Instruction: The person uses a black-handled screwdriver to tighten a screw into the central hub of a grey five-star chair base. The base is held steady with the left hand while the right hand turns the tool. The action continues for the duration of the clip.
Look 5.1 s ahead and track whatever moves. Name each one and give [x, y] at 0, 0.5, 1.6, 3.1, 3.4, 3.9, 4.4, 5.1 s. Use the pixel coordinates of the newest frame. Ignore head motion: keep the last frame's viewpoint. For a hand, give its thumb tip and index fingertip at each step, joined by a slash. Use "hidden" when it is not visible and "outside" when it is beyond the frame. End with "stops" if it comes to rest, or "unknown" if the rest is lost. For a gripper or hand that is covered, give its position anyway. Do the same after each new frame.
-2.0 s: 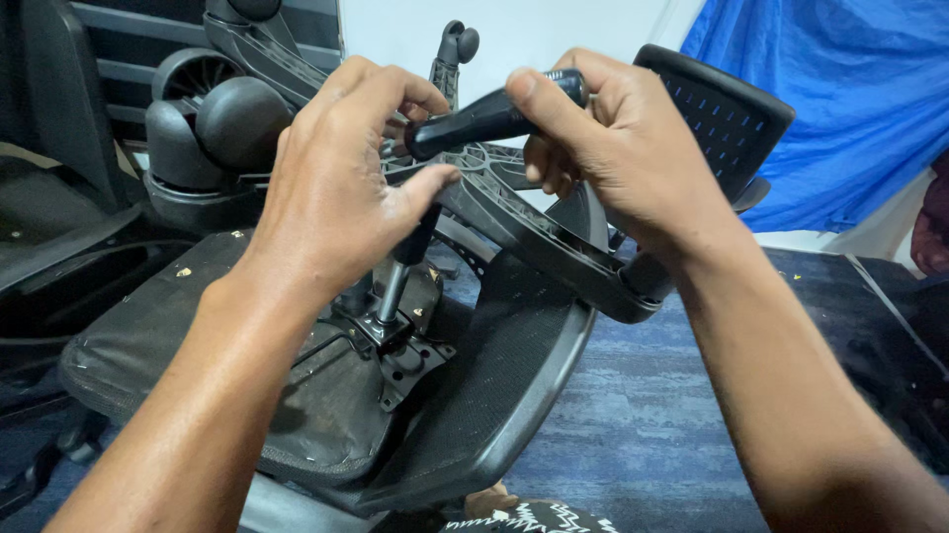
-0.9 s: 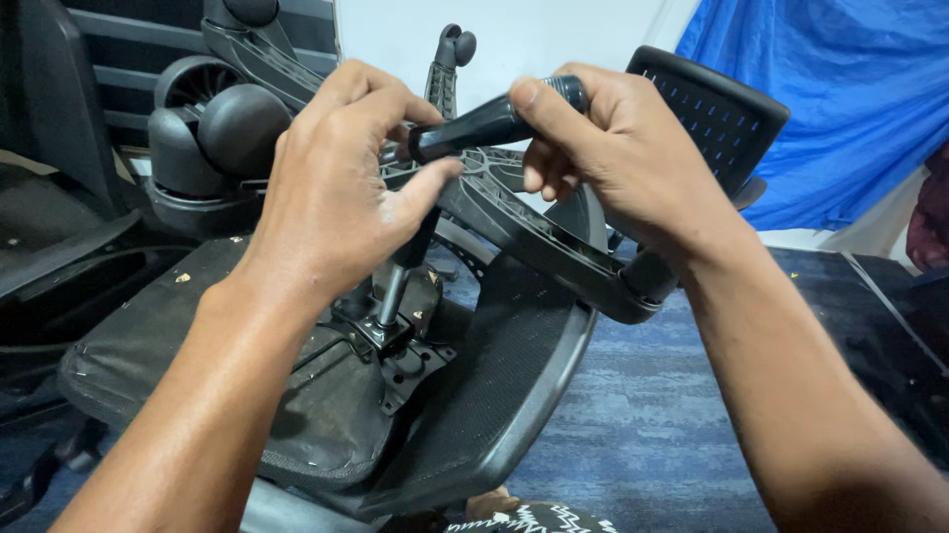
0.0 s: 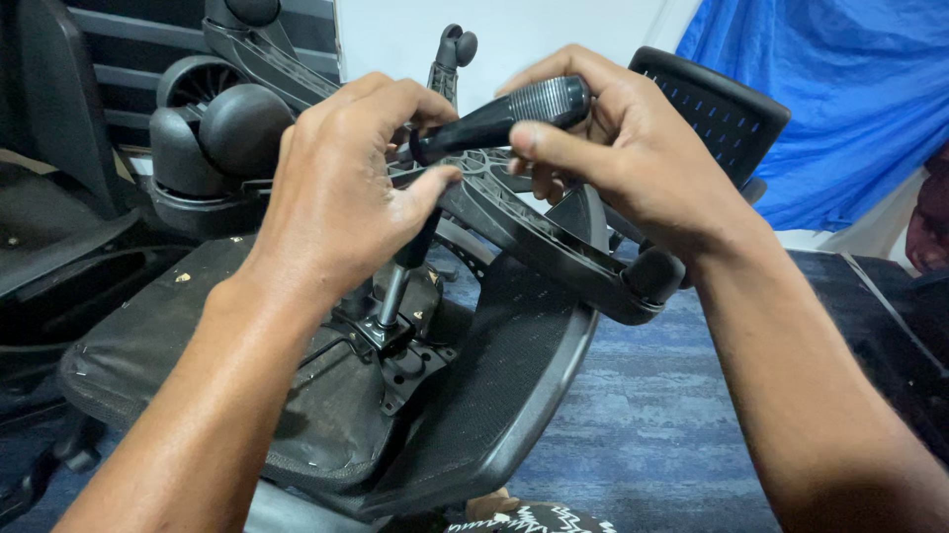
black-handled screwdriver: [500, 121] [505, 117] [501, 116] [499, 120] [505, 114] [521, 112] [514, 120] [502, 125]
right hand: [514, 139]/[502, 105] [517, 120]/[514, 108] [514, 119]/[525, 120] [509, 101]/[524, 127] [514, 115]/[513, 109] [530, 146]/[510, 103] [521, 142]/[497, 123] [515, 146]/[501, 109]

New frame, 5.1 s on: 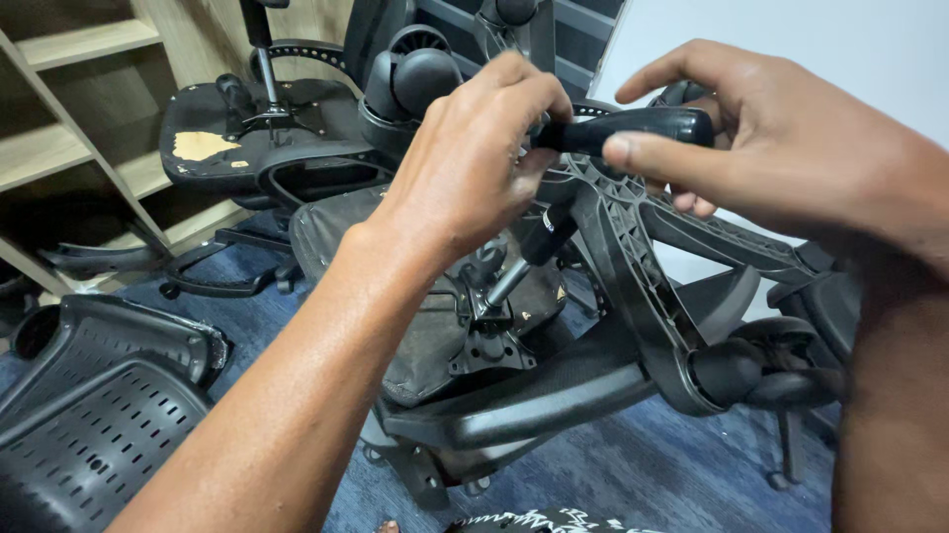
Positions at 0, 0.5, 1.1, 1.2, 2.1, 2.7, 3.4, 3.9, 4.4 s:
black-handled screwdriver: [620, 133] [622, 133] [610, 132] [607, 133] [610, 127] [622, 115] [621, 109] stops
left hand: [553, 157]/[563, 105] [552, 160]/[554, 106] [567, 178]/[564, 107] [557, 162]/[559, 107] [566, 153]/[548, 98] [560, 158]/[545, 108] [544, 147]/[564, 99] stops
right hand: [623, 156]/[636, 125] [617, 164]/[660, 112] [616, 129]/[660, 163] [625, 133]/[658, 169] [636, 125]/[661, 152] [631, 129]/[652, 111] [642, 134]/[667, 85] [643, 158]/[653, 78] [645, 149]/[651, 71]

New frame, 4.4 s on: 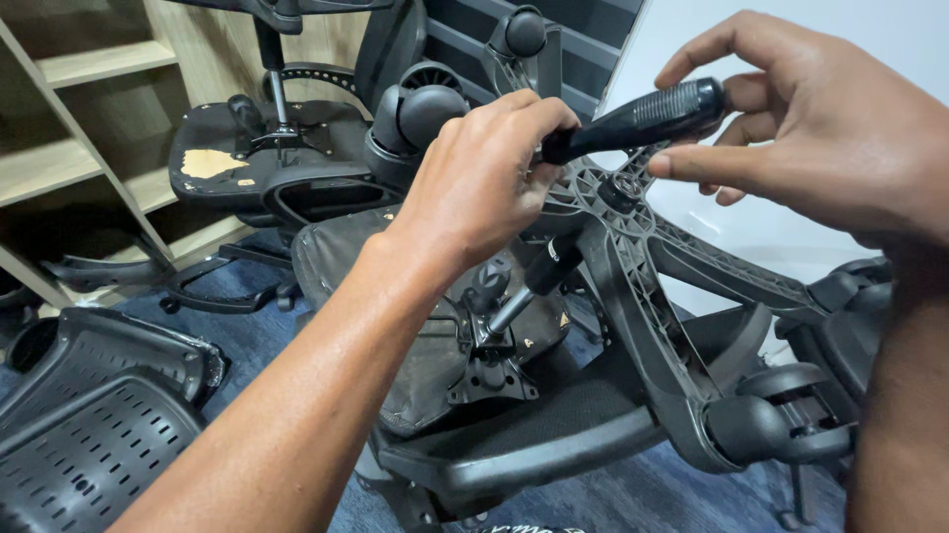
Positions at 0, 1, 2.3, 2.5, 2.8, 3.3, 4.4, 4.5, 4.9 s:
left hand: [562, 170]/[570, 125] [561, 164]/[571, 114] [556, 178]/[566, 122] [552, 168]/[577, 114] [563, 166]/[567, 111] [557, 166]/[568, 109] [553, 160]/[569, 105] [545, 156]/[567, 103] [563, 157]/[555, 110]
right hand: [662, 169]/[664, 93] [665, 106]/[690, 144] [649, 145]/[667, 143] [648, 141]/[645, 92] [657, 134]/[658, 98] [660, 129]/[653, 90] [640, 93]/[667, 103] [645, 80]/[677, 119] [657, 78]/[692, 124]

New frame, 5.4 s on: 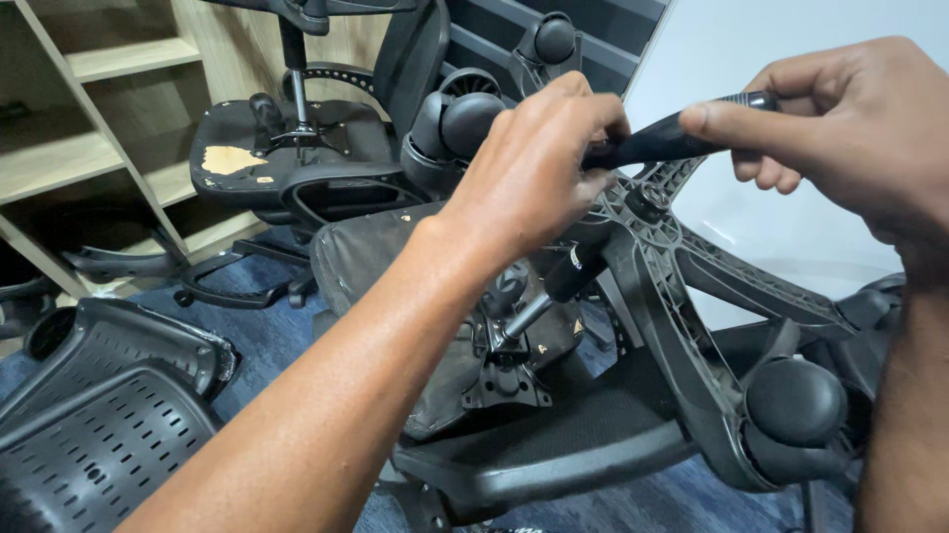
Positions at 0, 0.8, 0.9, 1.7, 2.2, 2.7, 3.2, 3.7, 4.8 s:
right hand: [697, 127]/[722, 143] [693, 149]/[700, 106] [691, 148]/[689, 114] [700, 115]/[709, 136] [701, 113]/[718, 155] [699, 145]/[695, 129] [711, 142]/[705, 114] [707, 147]/[700, 126] [705, 140]/[703, 109]

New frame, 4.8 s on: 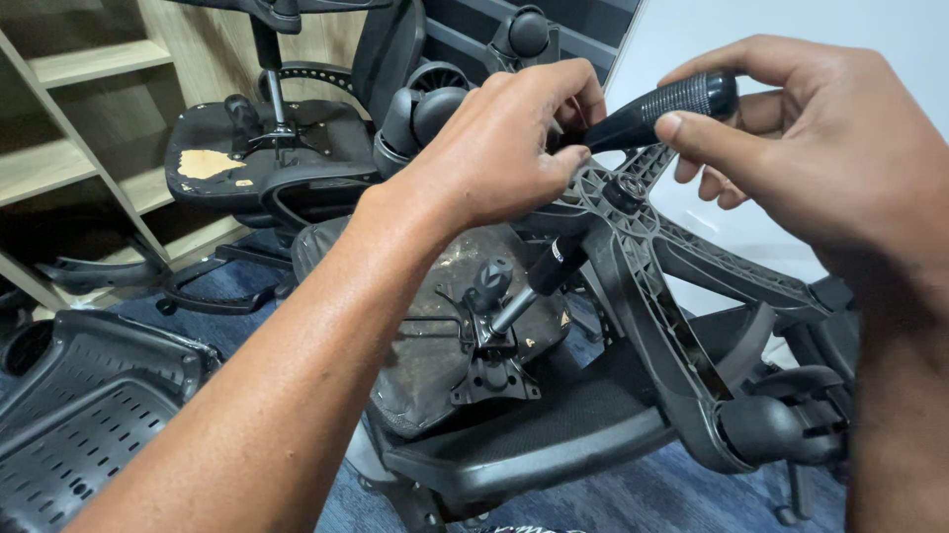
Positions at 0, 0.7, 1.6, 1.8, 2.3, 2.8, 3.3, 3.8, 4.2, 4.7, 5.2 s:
black-handled screwdriver: [648, 118] [649, 128] [650, 141] [652, 141] [656, 137] [655, 141] [655, 130] [647, 127] [642, 126] [646, 118] [641, 109]
left hand: [581, 155]/[588, 115] [596, 182]/[590, 124] [583, 173]/[581, 123] [585, 181]/[582, 127] [583, 170]/[588, 132] [596, 168]/[592, 113] stops
right hand: [667, 130]/[666, 100] [651, 110]/[682, 151] [645, 130]/[668, 138] [633, 125]/[653, 121] [648, 129]/[665, 143] [633, 132]/[659, 126] [650, 136]/[683, 104] [666, 114]/[697, 101] [661, 92]/[705, 102] [667, 93]/[683, 99] [664, 88]/[674, 86]

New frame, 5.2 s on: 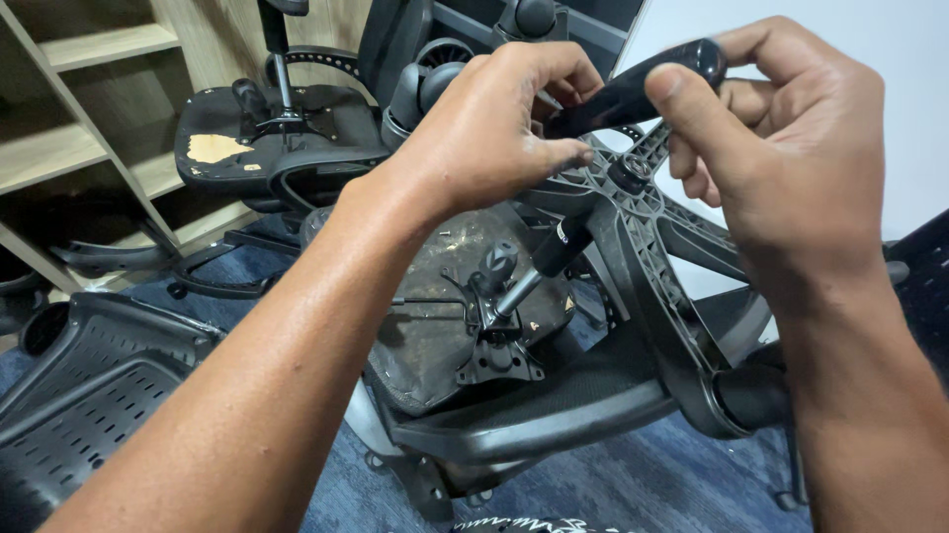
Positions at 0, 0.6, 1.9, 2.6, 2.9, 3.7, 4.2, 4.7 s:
left hand: [589, 148]/[595, 98] [571, 145]/[581, 119] [578, 151]/[580, 106] [572, 144]/[584, 90] [578, 145]/[583, 104] [565, 135]/[585, 87] [576, 135]/[580, 89] [579, 136]/[588, 84]
right hand: [654, 73]/[666, 73] [635, 94]/[663, 73] [620, 128]/[641, 116] [646, 108]/[643, 38] [643, 82]/[672, 93] [648, 93]/[654, 32] [659, 85]/[663, 32] [662, 70]/[667, 68]

